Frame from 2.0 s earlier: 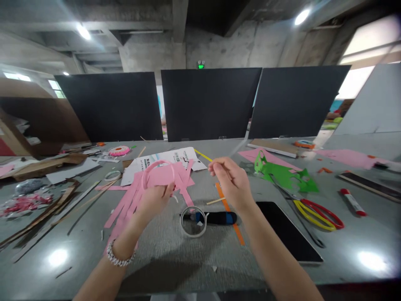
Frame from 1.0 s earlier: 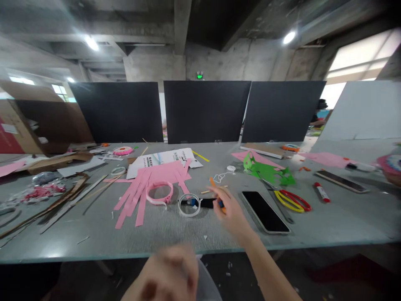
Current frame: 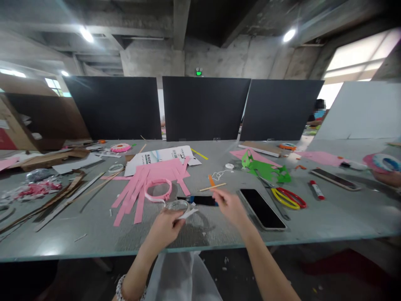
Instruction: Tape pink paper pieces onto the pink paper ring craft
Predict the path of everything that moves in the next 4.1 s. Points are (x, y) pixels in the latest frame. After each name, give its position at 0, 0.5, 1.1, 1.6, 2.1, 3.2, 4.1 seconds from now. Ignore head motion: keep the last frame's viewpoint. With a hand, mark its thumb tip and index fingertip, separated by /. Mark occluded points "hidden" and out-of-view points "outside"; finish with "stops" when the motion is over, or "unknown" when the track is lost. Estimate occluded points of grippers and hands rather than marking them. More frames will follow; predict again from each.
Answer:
pink paper strip: (181, 181) (180, 179) (172, 191) (180, 240) (194, 248) (191, 262) (189, 265)
wooden stick: (212, 186) (212, 186) (212, 186) (206, 183) (207, 202) (208, 212) (206, 212)
left hand: (185, 220)/(187, 224) (179, 219)/(181, 206) (173, 178)/(177, 175) (187, 198)/(187, 193) unknown
right hand: (211, 195)/(206, 194) (185, 185)/(187, 184) (199, 181)/(198, 179) (198, 181)/(194, 180) (193, 201)/(187, 204) (190, 214)/(185, 214) (189, 217)/(185, 217)

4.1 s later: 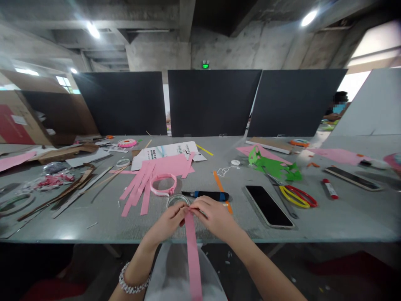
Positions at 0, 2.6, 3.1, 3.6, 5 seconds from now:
pink paper strip: (193, 255) (192, 251) (200, 247) (200, 250) (195, 261)
wooden stick: (210, 207) (203, 205) (205, 201) (205, 200) (221, 230)
left hand: (188, 206)/(187, 218) (185, 207)/(185, 216) (182, 206)/(185, 208) (183, 208)/(185, 211) (199, 225)/(196, 234)
right hand: (194, 210)/(189, 210) (279, 192)/(276, 199) (278, 194)/(276, 202) (277, 194)/(275, 202) (203, 228)/(199, 231)

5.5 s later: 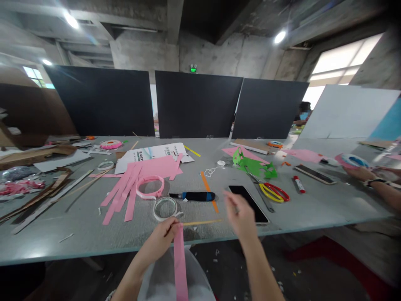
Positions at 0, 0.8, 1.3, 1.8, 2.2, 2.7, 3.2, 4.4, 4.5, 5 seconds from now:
wooden stick: (199, 223) (200, 221) (205, 227) (201, 222) (197, 215) (200, 229) (199, 230) (201, 230) (201, 230) (209, 205)
right hand: (228, 198)/(224, 192) (255, 192)/(256, 200) (189, 233)/(182, 232) (185, 225)/(179, 223) (192, 221)/(189, 214) (185, 225)/(184, 225) (188, 223)/(183, 225) (188, 224)/(185, 224) (187, 225)/(184, 224) (201, 205)/(192, 195)

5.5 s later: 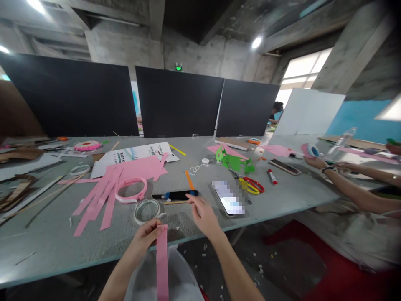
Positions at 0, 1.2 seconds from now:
right hand: (195, 205)/(186, 195) (241, 210)/(240, 192)

